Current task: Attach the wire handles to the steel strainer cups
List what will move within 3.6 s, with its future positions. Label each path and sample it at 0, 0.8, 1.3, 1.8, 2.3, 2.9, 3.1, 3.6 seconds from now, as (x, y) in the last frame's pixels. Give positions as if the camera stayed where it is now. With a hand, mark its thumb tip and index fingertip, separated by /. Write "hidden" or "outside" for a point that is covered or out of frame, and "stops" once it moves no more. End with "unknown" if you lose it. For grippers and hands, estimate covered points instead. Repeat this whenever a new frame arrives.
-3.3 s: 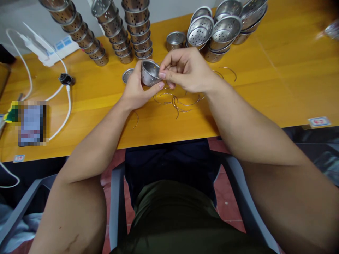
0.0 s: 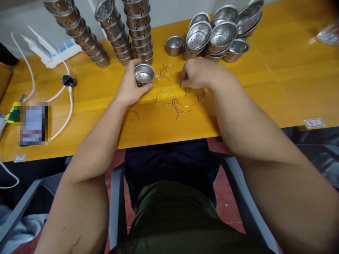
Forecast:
perforated steel strainer cup: (144, 75) (150, 70) (155, 73) (159, 77) (159, 79) (152, 76) stops
curved wire handle: (180, 83) (178, 66) (172, 68) (163, 69) (159, 83) (155, 77) stops
left hand: (149, 89)/(141, 61) (158, 86)/(144, 58) (160, 93)/(151, 63) (163, 96)/(154, 69) (170, 96)/(160, 70) (159, 90)/(153, 74) (160, 94)/(153, 72) (161, 91)/(153, 68)
right hand: (186, 86)/(187, 82) (173, 68)/(179, 55) (166, 68)/(175, 58) (159, 70)/(168, 67) (158, 75)/(165, 71) (154, 82)/(160, 80) (154, 85)/(161, 81) (152, 84)/(160, 78)

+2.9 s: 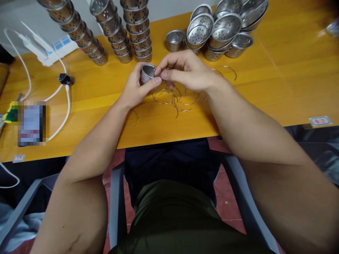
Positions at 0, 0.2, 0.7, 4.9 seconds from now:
perforated steel strainer cup: (149, 74) (150, 75) (149, 73) (245, 34)
left hand: (157, 88)/(152, 72) (158, 93)/(152, 70) (160, 90)/(151, 66) (146, 84)/(135, 59)
right hand: (152, 80)/(158, 78) (151, 84)/(159, 79) (150, 82)/(158, 76) (173, 50)/(174, 29)

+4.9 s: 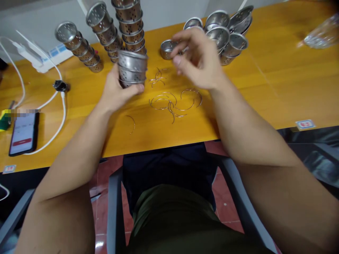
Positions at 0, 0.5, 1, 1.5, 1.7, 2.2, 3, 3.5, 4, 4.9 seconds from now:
perforated steel strainer cup: (132, 61) (155, 79) (181, 69) (175, 76) (173, 78) stops
perforated steel strainer cup: (132, 75) (147, 87) (121, 74) (121, 72) (121, 73) (127, 68) (139, 75) (145, 82) (150, 86) (154, 90)
perforated steel strainer cup: (131, 84) (142, 94) (120, 84) (119, 82) (119, 82) (118, 85) stops
curved wire handle: hidden hidden hidden hidden hidden hidden (172, 93) (165, 71) (167, 84) (157, 82)
left hand: (143, 91)/(131, 67) (158, 103)/(149, 86) (132, 85)/(118, 72) (128, 81)/(119, 67) (128, 86)/(116, 67) (138, 84)/(118, 52) (146, 100)/(135, 65) (149, 106)/(140, 73) (149, 110)/(146, 75) (157, 115)/(152, 80)
right hand: (168, 59)/(169, 39) (142, 97)/(144, 75) (176, 79)/(172, 57) (169, 86)/(167, 65) (172, 76)/(168, 71) (179, 96)/(176, 97) (166, 87)/(173, 88) (161, 70)/(170, 71) (151, 82)/(172, 84) (153, 86)/(169, 89)

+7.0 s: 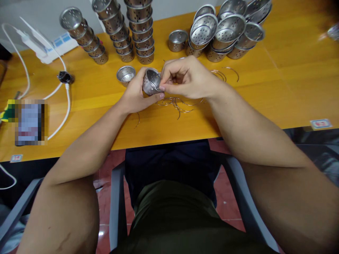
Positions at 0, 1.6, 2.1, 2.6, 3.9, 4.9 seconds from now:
perforated steel strainer cup: (182, 69) (182, 69) (182, 69) (182, 69) (150, 74) (150, 74)
perforated steel strainer cup: (152, 82) hidden hidden (263, 26) stops
curved wire handle: hidden hidden hidden hidden (165, 99) (170, 64)
left hand: (163, 102)/(156, 75) (152, 86)/(148, 61) (150, 86)/(148, 63) (146, 84)/(144, 60) (159, 93)/(146, 60) (157, 88)/(148, 60)

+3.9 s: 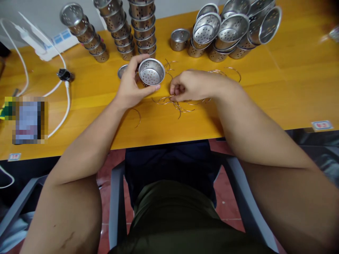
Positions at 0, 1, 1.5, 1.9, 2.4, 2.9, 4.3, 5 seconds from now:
perforated steel strainer cup: (151, 73) (151, 72) (156, 79) (156, 80) (155, 80) (149, 80) (146, 75) (159, 60)
curved wire handle: (166, 98) (172, 62) (161, 70) (160, 70) (153, 81) (152, 82) (149, 78) (161, 65)
left hand: (160, 93)/(148, 58) (158, 87)/(149, 59) (157, 99)/(152, 66) (158, 99)/(154, 67) (168, 92)/(160, 70) (160, 94)/(154, 68) (154, 86)/(145, 56) (152, 88)/(143, 53)
right hand: (175, 99)/(174, 98) (164, 73)/(174, 64) (155, 78)/(160, 72) (153, 74)/(160, 70) (153, 75)/(155, 75) (153, 85)/(159, 81) (150, 91)/(154, 78) (164, 71)/(167, 69)

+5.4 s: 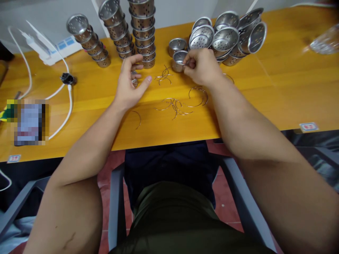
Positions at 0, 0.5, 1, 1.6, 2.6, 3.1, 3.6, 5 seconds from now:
perforated steel strainer cup: (133, 82) (130, 78) (143, 73) (148, 73) (154, 83) (157, 84) (159, 84) (154, 83)
curved wire handle: hidden hidden (166, 83) (169, 73) (159, 76) (155, 88) (158, 87) (154, 85)
left hand: (148, 85)/(142, 59) (139, 85)/(124, 65) (151, 90)/(136, 49) (154, 90)/(142, 58) (164, 96)/(152, 76) (165, 101)/(155, 77) (169, 98)/(158, 77) (162, 98)/(154, 75)
right hand: (186, 71)/(182, 70) (167, 74)/(169, 69) (170, 87)/(171, 88) (163, 62)/(172, 66) (149, 79)/(161, 81) (150, 77)/(160, 79) (150, 78)/(159, 77) (145, 87)/(162, 83)

